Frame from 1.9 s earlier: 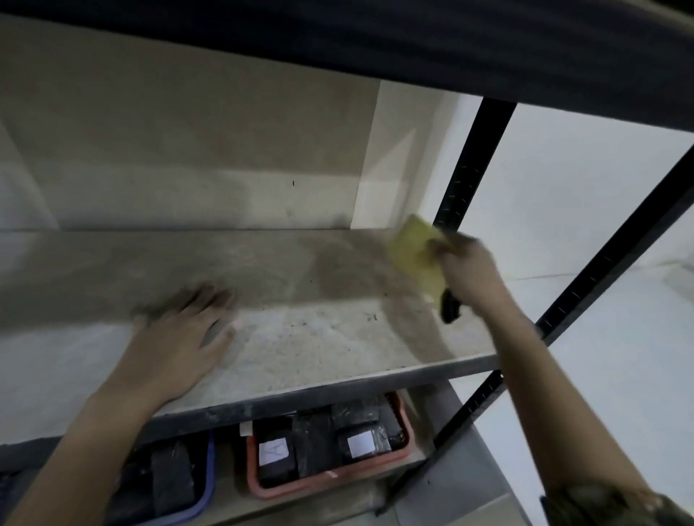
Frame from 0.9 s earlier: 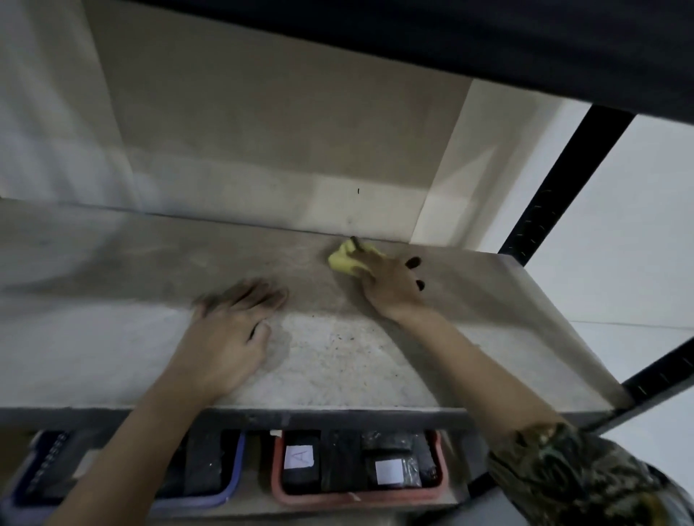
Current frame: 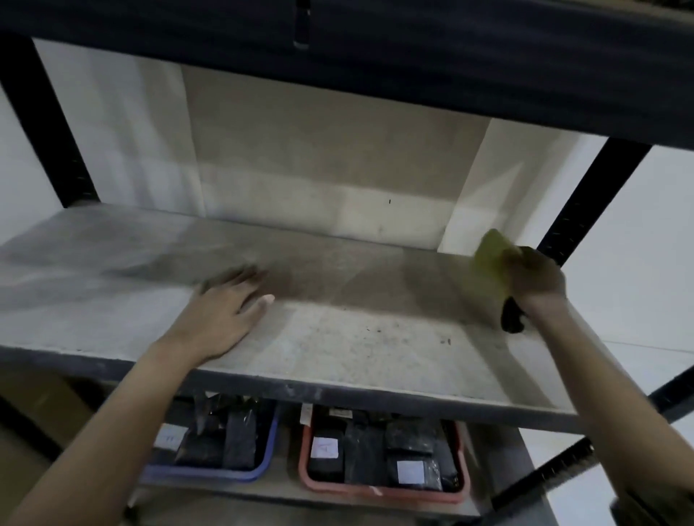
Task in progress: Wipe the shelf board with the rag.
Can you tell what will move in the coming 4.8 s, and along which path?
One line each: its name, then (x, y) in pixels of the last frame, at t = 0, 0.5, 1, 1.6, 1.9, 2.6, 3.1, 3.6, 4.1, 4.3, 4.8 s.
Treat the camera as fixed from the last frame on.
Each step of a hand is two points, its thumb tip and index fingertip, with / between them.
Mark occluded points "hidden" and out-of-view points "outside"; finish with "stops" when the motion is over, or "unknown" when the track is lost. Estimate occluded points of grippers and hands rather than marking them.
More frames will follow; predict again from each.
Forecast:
yellow rag with dark edging: (496, 266) (387, 237) (251, 306) (248, 346) (444, 263) (284, 235) (145, 336) (107, 398) (334, 230) (296, 219) (182, 244)
left hand: (274, 293)/(268, 266) (173, 299)/(183, 272) (170, 289)/(187, 274) (159, 289)/(177, 271) (136, 298)/(157, 274) (130, 290)/(161, 267) (123, 285)/(157, 271) (121, 283)/(152, 273) (67, 284)/(96, 260) (58, 276)/(88, 256) (45, 267)/(85, 259)
right hand: (507, 257)/(499, 264) (388, 238)/(393, 234) (256, 306)/(253, 294) (271, 310)/(255, 309) (449, 254)/(453, 274) (287, 238)/(290, 228) (152, 330)/(143, 312) (130, 356)/(113, 364) (345, 215)/(343, 231) (299, 217)/(307, 224) (185, 242)/(187, 234)

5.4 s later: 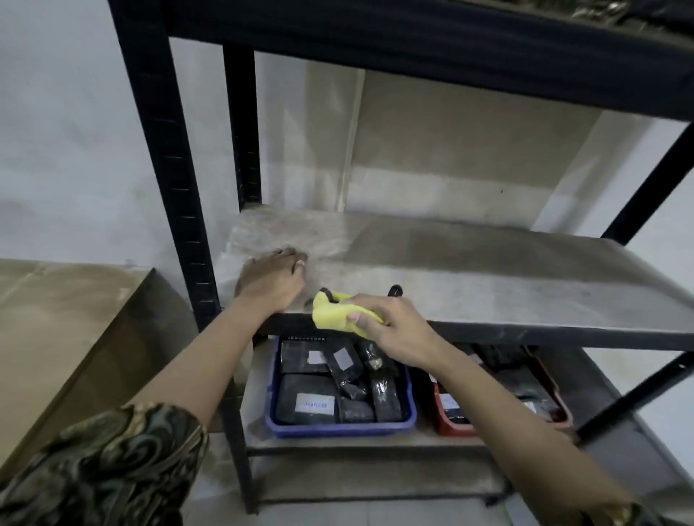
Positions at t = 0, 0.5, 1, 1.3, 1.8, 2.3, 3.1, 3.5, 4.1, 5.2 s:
yellow rag with dark edging: (342, 314) (424, 261) (385, 207) (346, 209) (315, 268) (305, 383) (389, 240) (386, 242) (363, 221) (345, 220)
left hand: (298, 260)/(306, 257) (294, 265)/(301, 248) (295, 260)/(298, 242) (293, 258)/(299, 244) (284, 250)/(290, 248) (283, 255)/(288, 251) (339, 246)/(329, 217) (390, 231)/(383, 222) (374, 238)/(371, 222) (358, 229)/(353, 201)
right hand: (347, 311)/(333, 307) (439, 232)/(431, 240) (386, 202)/(390, 210) (351, 207)/(351, 206) (321, 263)/(311, 260) (310, 347)/(299, 351) (388, 215)/(385, 219) (400, 210)/(403, 220) (414, 254)/(407, 253) (413, 253)/(404, 255)

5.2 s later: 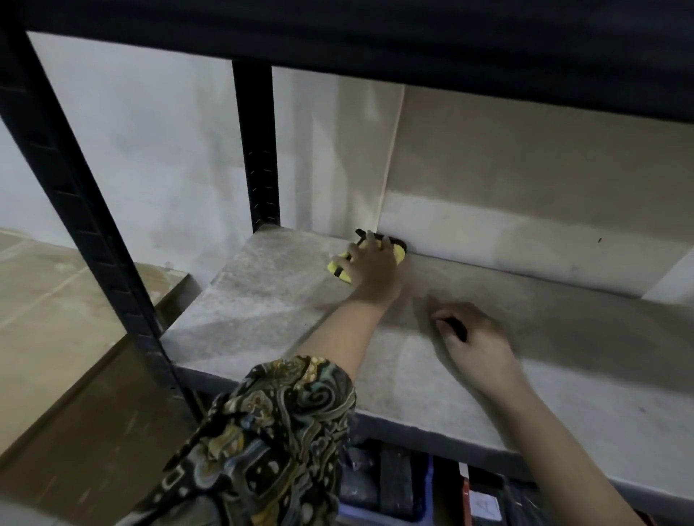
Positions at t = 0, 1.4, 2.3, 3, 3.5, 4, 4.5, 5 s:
yellow rag with dark edging: (369, 257) (316, 333) (373, 252) (312, 247) (260, 238) (362, 255) (274, 241) (331, 256)
left hand: (382, 271)/(383, 235) (317, 343)/(327, 305) (362, 267)/(386, 227) (315, 256)/(317, 225) (250, 249)/(260, 214) (367, 259)/(373, 240) (264, 240)/(272, 225) (323, 259)/(331, 235)
right hand: (441, 319)/(430, 319) (432, 331)/(424, 320) stops

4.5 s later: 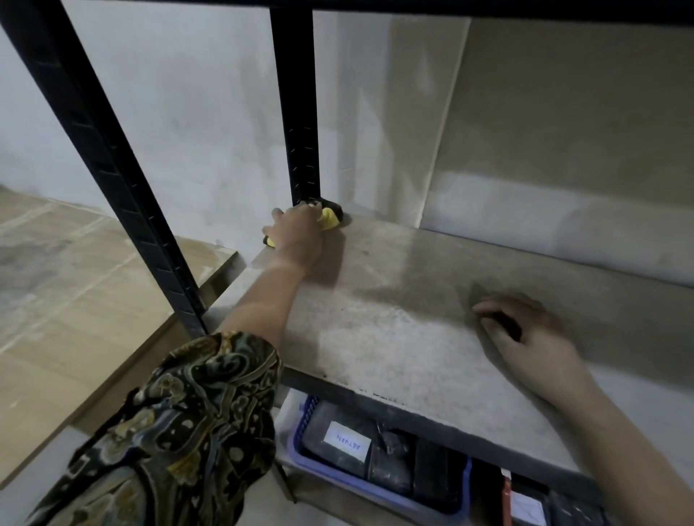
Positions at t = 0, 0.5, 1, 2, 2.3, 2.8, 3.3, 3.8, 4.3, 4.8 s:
yellow rag with dark edging: (314, 221) (372, 238) (263, 247) (346, 271) (328, 308) (422, 232) (338, 246) (403, 309) (363, 213) (296, 263)
left hand: (305, 220)/(314, 205) (363, 241)/(373, 216) (257, 242)/(263, 233) (323, 268)/(355, 240) (325, 291)/(323, 265) (298, 284)/(290, 252) (283, 278)/(294, 264) (281, 277)/(292, 270) (284, 273)/(290, 264) (274, 268)/(259, 237)
right hand: (486, 318)/(472, 312) (483, 320)/(472, 311) (484, 323)/(472, 314) (468, 306)/(458, 294) (334, 319)/(318, 272) (423, 232)/(428, 209) (341, 250)/(339, 231) (399, 288)/(395, 294) (370, 213)/(376, 210) (291, 268)/(279, 256)

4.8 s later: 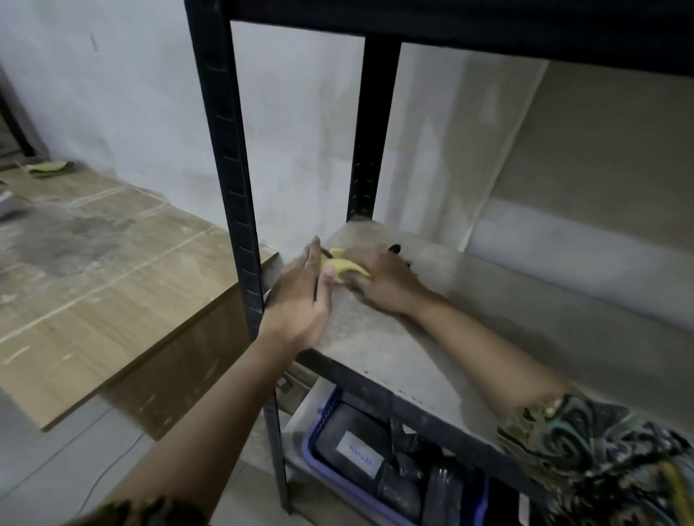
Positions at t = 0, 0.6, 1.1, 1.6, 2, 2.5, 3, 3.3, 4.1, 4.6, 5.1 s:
yellow rag with dark edging: (347, 267) (584, 293) (442, 271) (401, 486) outside (566, 283) (416, 293) (428, 462) outside (576, 329) outside
left hand: (332, 266)/(319, 237) (357, 296)/(351, 269) (359, 295)/(352, 267) (357, 298)/(353, 276) (409, 327)/(407, 298) (415, 325)/(409, 290) (391, 299)/(395, 283) (392, 296)/(396, 289) (572, 400)/(520, 336) (530, 367)/(521, 335) (552, 377)/(524, 345)
right hand: (342, 271)/(332, 258) (598, 274)/(596, 275) (447, 273)/(445, 260) (411, 469)/(387, 444) outside (569, 277)/(575, 281) (419, 294)/(411, 275) (434, 453)/(407, 424) outside (592, 336)/(580, 305) outside

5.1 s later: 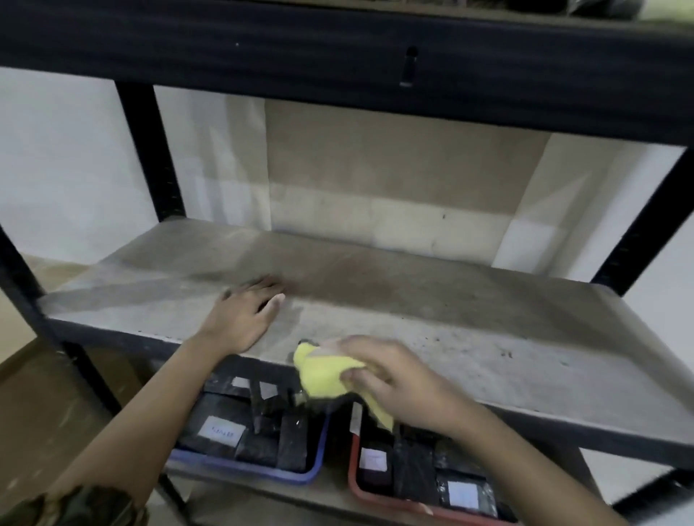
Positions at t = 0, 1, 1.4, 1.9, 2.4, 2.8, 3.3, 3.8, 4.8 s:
yellow rag with dark edging: (331, 375) (459, 268) (378, 388) (516, 278) (353, 244) (259, 338) (499, 289) (441, 261) (574, 344)
left hand: (281, 295)/(285, 283) (343, 308)/(339, 281) (337, 306)/(338, 282) (277, 294)/(277, 279) (249, 289)/(261, 279) (240, 281)/(253, 282) (299, 295)/(296, 280) (318, 311)/(319, 283) (387, 313)/(379, 289)
right hand: (339, 366)/(315, 352) (457, 267)/(454, 257) (393, 388)/(361, 373) (521, 267)/(519, 259) (351, 247)/(357, 237) (267, 347)/(252, 330) (512, 265)/(504, 270) (443, 263)/(443, 255) (568, 335)/(567, 303)

